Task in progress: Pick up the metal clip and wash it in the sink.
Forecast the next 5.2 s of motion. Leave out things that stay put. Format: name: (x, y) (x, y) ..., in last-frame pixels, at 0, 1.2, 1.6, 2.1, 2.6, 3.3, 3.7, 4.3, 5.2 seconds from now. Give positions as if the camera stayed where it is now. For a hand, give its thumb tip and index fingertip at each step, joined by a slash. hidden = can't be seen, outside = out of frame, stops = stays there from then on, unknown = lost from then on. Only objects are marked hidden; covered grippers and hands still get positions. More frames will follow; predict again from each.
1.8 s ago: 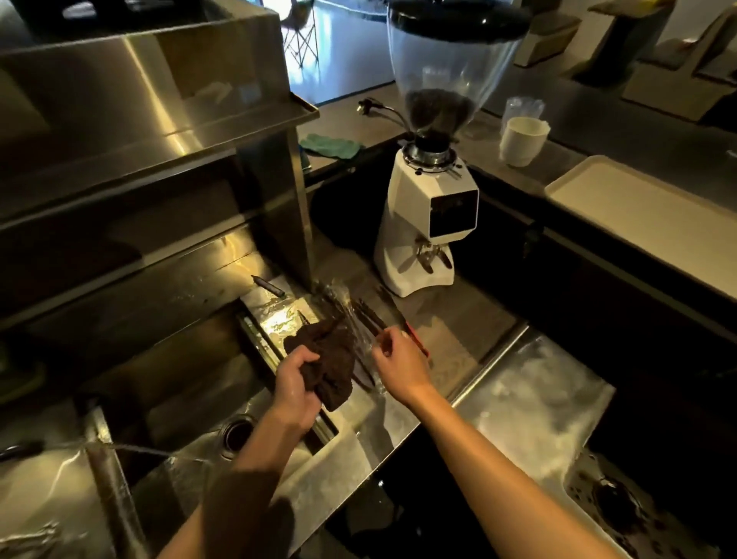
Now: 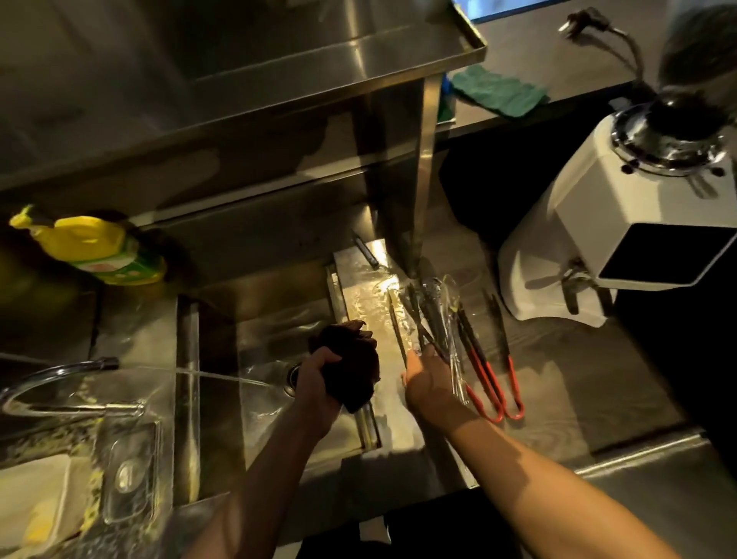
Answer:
dark brown cloth: (348, 363) (214, 369) (177, 384) (174, 368) (169, 368) (193, 376) (176, 373) (162, 382) (163, 383)
perforated metal tongs: (408, 337) (280, 361) (223, 380) (205, 372) (216, 367) (204, 379) (203, 391) (206, 387) (219, 376)
left hand: (342, 358)/(353, 343) (210, 361)/(225, 353) (179, 350)/(182, 358) (167, 339)/(181, 349) (150, 348)/(168, 342) (191, 352)/(200, 356) (177, 364)/(183, 362) (159, 366)/(171, 366) (162, 359)/(169, 375)
right hand: (408, 366)/(415, 351) (292, 376)/(309, 398) (223, 389)/(251, 404) (202, 379)/(234, 393) (228, 380)/(246, 408) (213, 391)/(235, 407) (212, 398)/(242, 420) (206, 403)/(230, 426) (218, 383)/(264, 387)

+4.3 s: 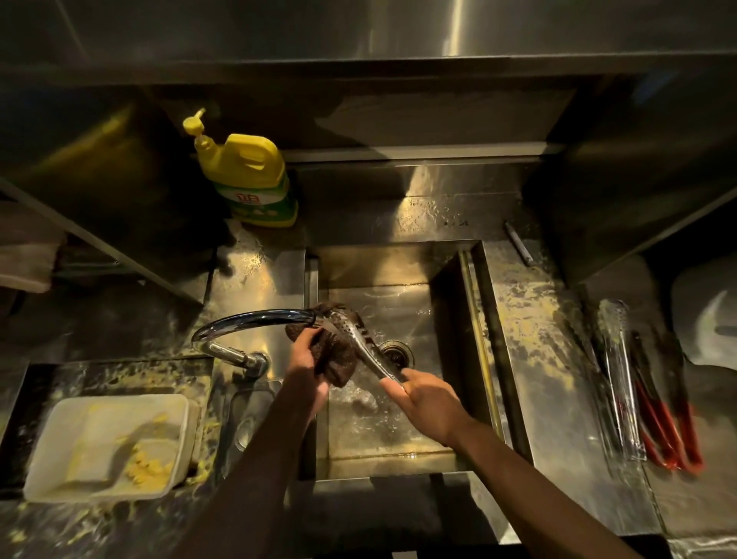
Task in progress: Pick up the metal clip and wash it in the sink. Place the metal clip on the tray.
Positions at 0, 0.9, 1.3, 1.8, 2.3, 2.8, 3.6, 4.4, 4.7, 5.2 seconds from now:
dark brown cloth: (329, 343) (325, 344) (353, 352) (424, 345) (492, 319) (697, 370) outside hidden hidden outside
perforated metal tongs: (378, 361) (388, 351) (427, 346) (516, 324) (668, 339) outside hidden hidden hidden hidden
left hand: (328, 325)/(341, 328) (333, 318)/(326, 335) (362, 327)/(357, 338) (435, 317)/(422, 310) (520, 291)/(498, 277) outside outside unknown
right hand: (381, 380)/(400, 409) (395, 359)/(431, 374) (422, 366)/(438, 384) (498, 344)/(492, 360) (601, 350)/(577, 362) outside unknown

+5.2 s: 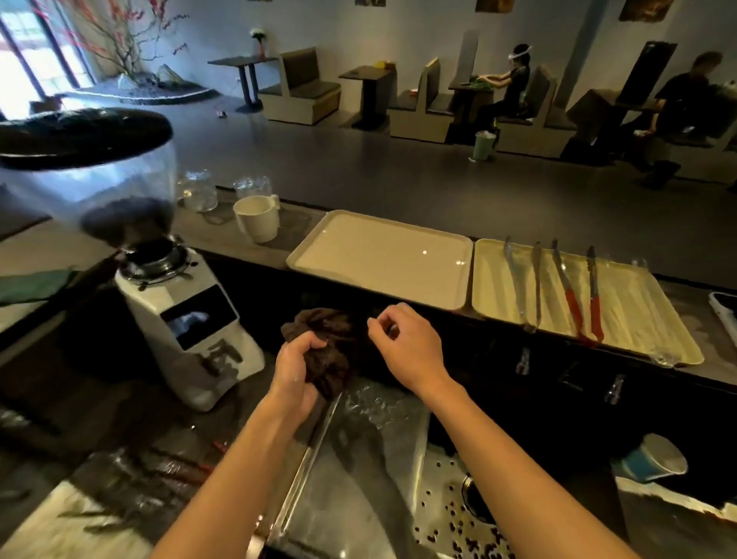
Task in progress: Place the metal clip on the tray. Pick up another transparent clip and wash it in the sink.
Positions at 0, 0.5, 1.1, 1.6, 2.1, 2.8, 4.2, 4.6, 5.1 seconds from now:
dark brown cloth: (324, 346) outside outside outside outside outside outside outside outside
clear plastic tongs: hidden hidden (126, 508) (119, 536) outside outside outside outside outside
left hand: (324, 347)/(341, 332) outside/(63, 532) outside outside outside outside outside outside outside
right hand: (369, 319)/(377, 334) (88, 500)/(99, 507) (128, 532)/(149, 508) (107, 533)/(125, 534) outside outside outside outside outside

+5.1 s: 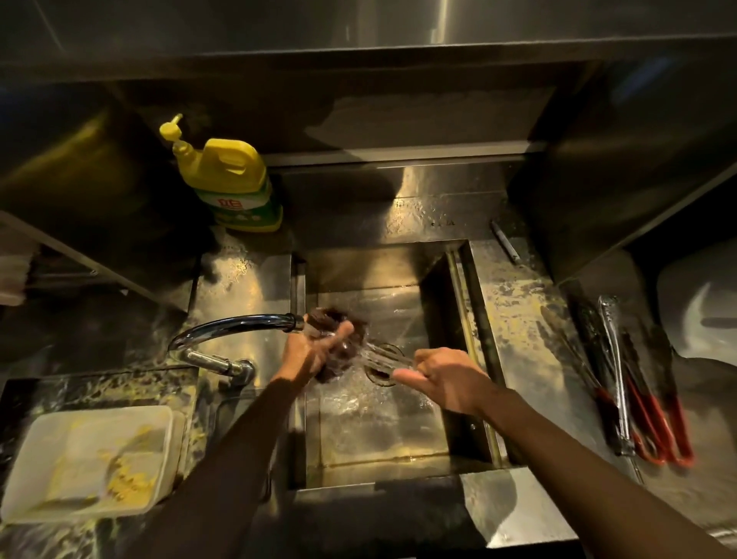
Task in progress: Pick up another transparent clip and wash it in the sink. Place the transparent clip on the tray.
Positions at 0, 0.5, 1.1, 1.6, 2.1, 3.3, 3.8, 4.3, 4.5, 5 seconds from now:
dark brown cloth: (335, 340) (325, 331) (334, 328) (342, 347) (393, 350) outside outside outside hidden outside
clear plastic tongs: (382, 358) (413, 334) (374, 343) (422, 323) (469, 311) outside hidden hidden hidden hidden
left hand: (350, 322)/(344, 322) (325, 319)/(336, 314) (347, 301)/(343, 311) (344, 320)/(343, 322) (391, 317)/(401, 317) outside outside unknown
right hand: (392, 370)/(425, 391) (412, 358)/(432, 385) (371, 361)/(395, 381) (424, 353)/(437, 368) (461, 342)/(468, 354) outside unknown

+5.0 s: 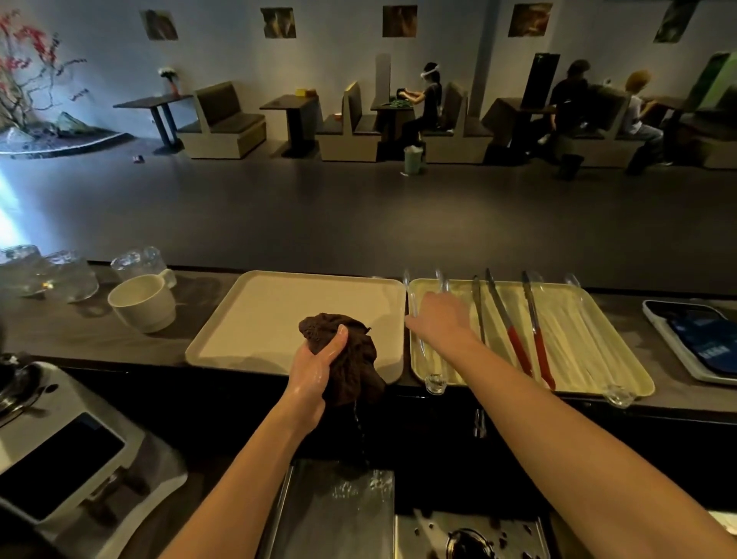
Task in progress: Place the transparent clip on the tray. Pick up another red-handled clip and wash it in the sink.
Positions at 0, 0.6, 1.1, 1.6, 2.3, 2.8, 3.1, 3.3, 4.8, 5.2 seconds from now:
dark brown cloth: (346, 357) (233, 429) outside outside outside outside outside outside outside hidden
left hand: (345, 325)/(349, 327) (234, 395)/(243, 390) outside outside outside outside outside outside outside unknown
right hand: (409, 312)/(428, 314) (286, 367)/(297, 376) outside outside outside outside outside outside outside outside

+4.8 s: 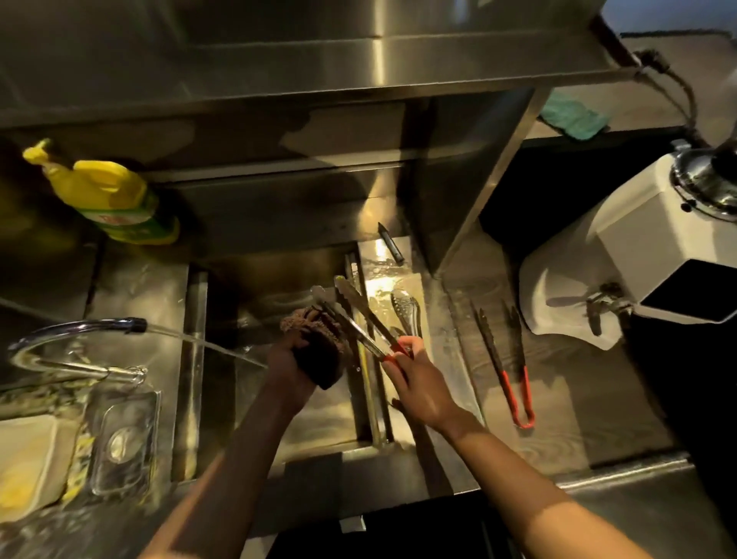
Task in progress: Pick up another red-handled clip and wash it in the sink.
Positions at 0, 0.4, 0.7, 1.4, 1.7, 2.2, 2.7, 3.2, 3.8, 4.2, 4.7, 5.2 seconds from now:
dark brown cloth: (314, 343) (237, 348) (204, 344) (221, 343) (194, 335) (191, 335) (225, 330) (209, 325) (204, 331) (198, 333) (191, 346) (228, 340)
red-handled tongs: (382, 340) (291, 354) (257, 346) (226, 350) (236, 355) (254, 352) (218, 351) (225, 344) (233, 355) (242, 347) (290, 332) (300, 325)
left hand: (310, 340)/(321, 326) (233, 327)/(251, 316) (198, 306)/(204, 322) (226, 318)/(233, 334) (210, 313)/(210, 321) (205, 319)/(205, 325) (208, 318)/(221, 317) (199, 328)/(205, 324) (205, 311)/(215, 316) (208, 309)/(212, 318) (192, 311)/(195, 323) (242, 329)/(245, 326)
right hand: (385, 363)/(385, 365) (304, 369)/(310, 390) (270, 363)/(293, 378) (232, 353)/(248, 376) (240, 369)/(262, 382) (268, 369)/(293, 380) (236, 363)/(249, 381) (244, 356)/(262, 379) (237, 368)/(259, 394) (249, 355)/(278, 375) (295, 345)/(332, 362) (309, 340)/(322, 356)

